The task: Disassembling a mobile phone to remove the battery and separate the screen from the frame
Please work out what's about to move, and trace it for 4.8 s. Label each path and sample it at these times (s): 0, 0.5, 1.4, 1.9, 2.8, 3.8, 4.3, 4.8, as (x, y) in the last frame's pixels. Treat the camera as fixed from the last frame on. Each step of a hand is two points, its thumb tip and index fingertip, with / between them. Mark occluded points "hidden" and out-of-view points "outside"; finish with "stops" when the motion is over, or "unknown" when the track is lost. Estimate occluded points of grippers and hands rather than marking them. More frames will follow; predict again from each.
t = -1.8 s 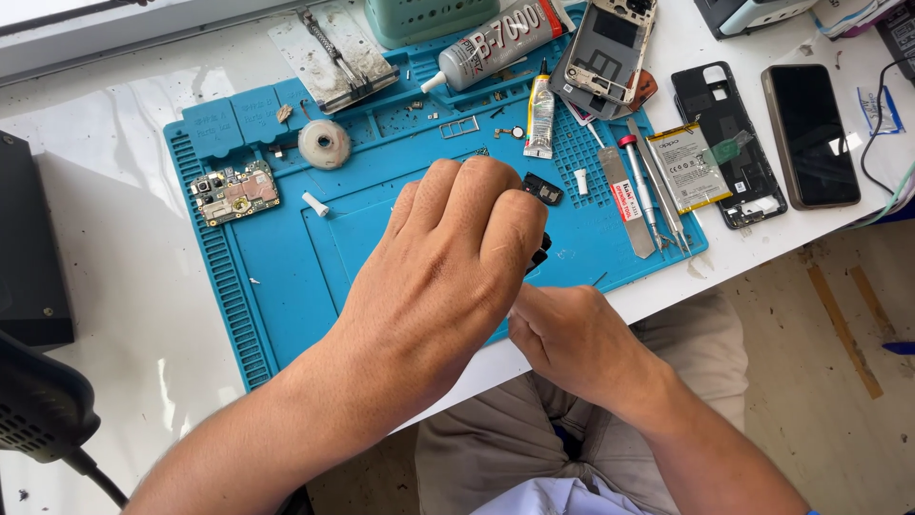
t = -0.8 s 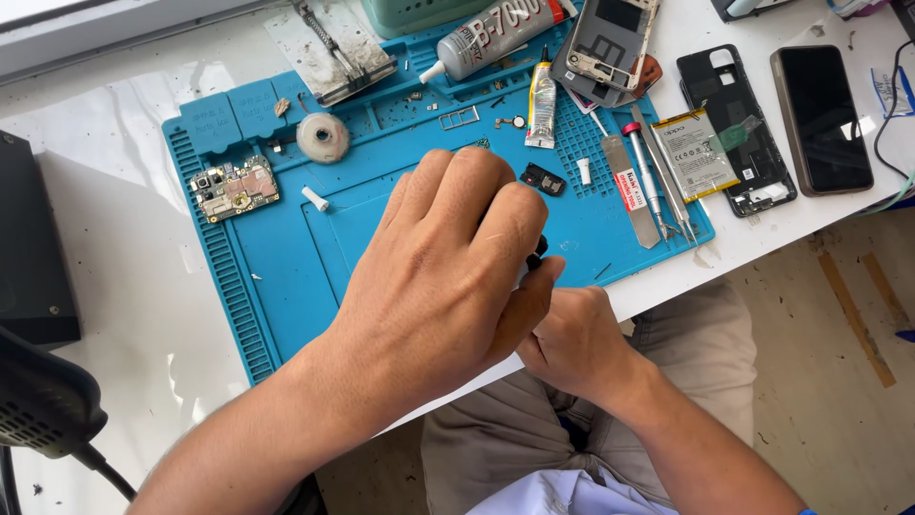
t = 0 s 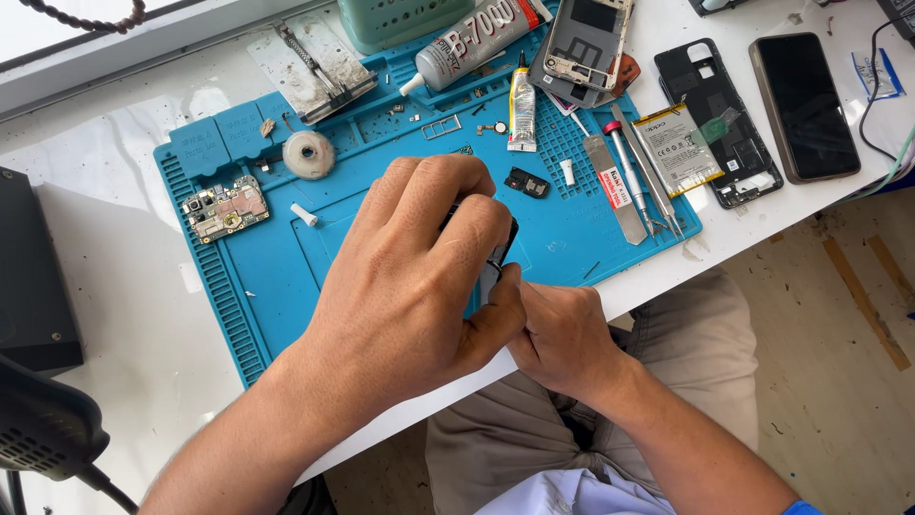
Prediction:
black phone mid-frame with silver inner plate: (496, 260) (482, 241) (478, 242) (489, 240) (488, 247) (497, 254) stops
clear plastic pry pick with dark patch: hidden (537, 333) (606, 232) stops
left hand: (503, 265)/(490, 244) (482, 275)/(492, 213) (469, 287)/(491, 208) (470, 289)/(491, 216) (467, 299)/(498, 220) (471, 291)/(505, 216) (465, 308)/(506, 228) (472, 308)/(504, 240)
right hand: (513, 301)/(520, 319) (515, 315)/(509, 318) (492, 284)/(500, 273) (502, 271)/(500, 275) (518, 264)/(520, 270) (743, 290)/(746, 269) (534, 293)/(539, 278) (495, 257)/(506, 259)

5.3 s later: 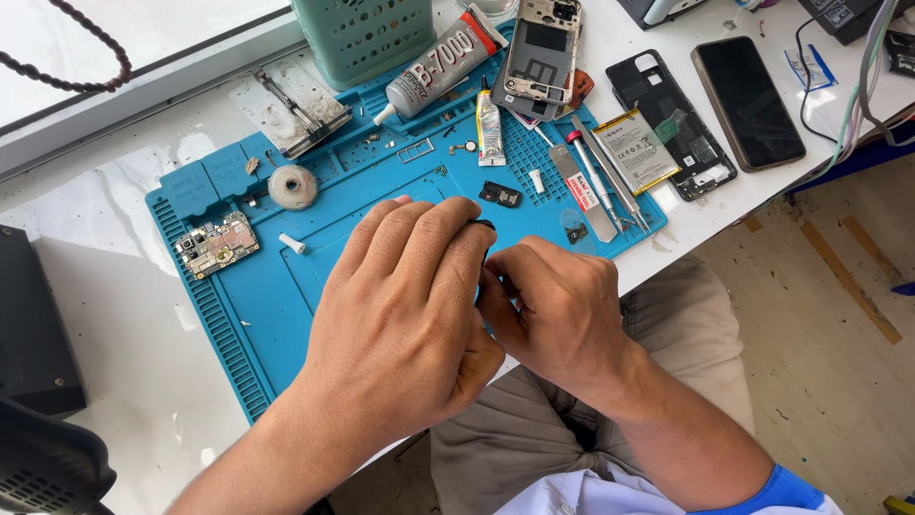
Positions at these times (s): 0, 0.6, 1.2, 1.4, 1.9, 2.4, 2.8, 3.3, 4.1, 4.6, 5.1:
phone display panel with orange flex cable: hidden hidden hidden hidden hidden hidden (452, 249) (463, 229) (451, 227) (433, 218) (416, 226)
black phone mid-frame with silver inner plate: (482, 260) (473, 260) (477, 259) (476, 260) (508, 280) (504, 317) (493, 235) (515, 232) (510, 234) (510, 238) (500, 236)
left hand: (468, 314)/(487, 245) (459, 302)/(475, 231) (459, 289)/(476, 231) (457, 295)/(480, 238) (453, 318)/(510, 298) (470, 364)/(514, 335) (463, 237)/(444, 157) (470, 238)/(477, 180) (448, 217)/(449, 263) (443, 207)/(439, 263) (429, 192)/(416, 248)
right hand: (490, 262)/(504, 289) (514, 264)/(521, 286) (642, 347)/(627, 342) (734, 269)/(735, 246) (533, 349)/(523, 228) (468, 341)/(418, 250) (459, 298)/(456, 197) (493, 275)/(493, 190) (485, 266)/(491, 216) (493, 258)/(491, 202) (491, 237)/(477, 196)

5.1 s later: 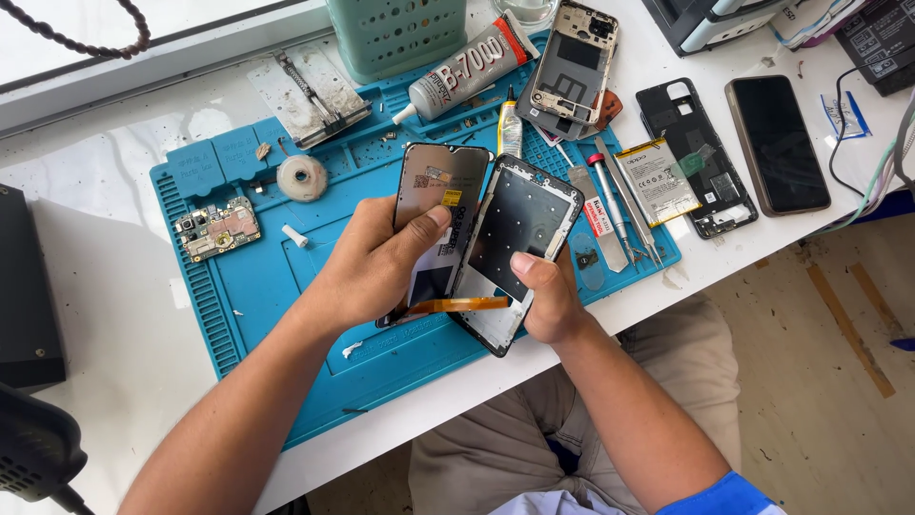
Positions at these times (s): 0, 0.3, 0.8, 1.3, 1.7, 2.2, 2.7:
black phone mid-frame with silver inner plate: (515, 252) (517, 252) (515, 253) (528, 251) (537, 257) stops
left hand: (448, 200)/(429, 255) (444, 196)/(424, 252) (444, 196)/(427, 254) (439, 198)/(432, 241) (445, 201)/(445, 234) (458, 209)/(467, 244) (443, 204)/(453, 234)
right hand: (506, 252)/(496, 208) (500, 239)/(485, 208) (496, 242)/(472, 217) (518, 269)/(491, 200) (529, 274)/(499, 200) (540, 275)/(490, 203) (542, 280)/(493, 204)

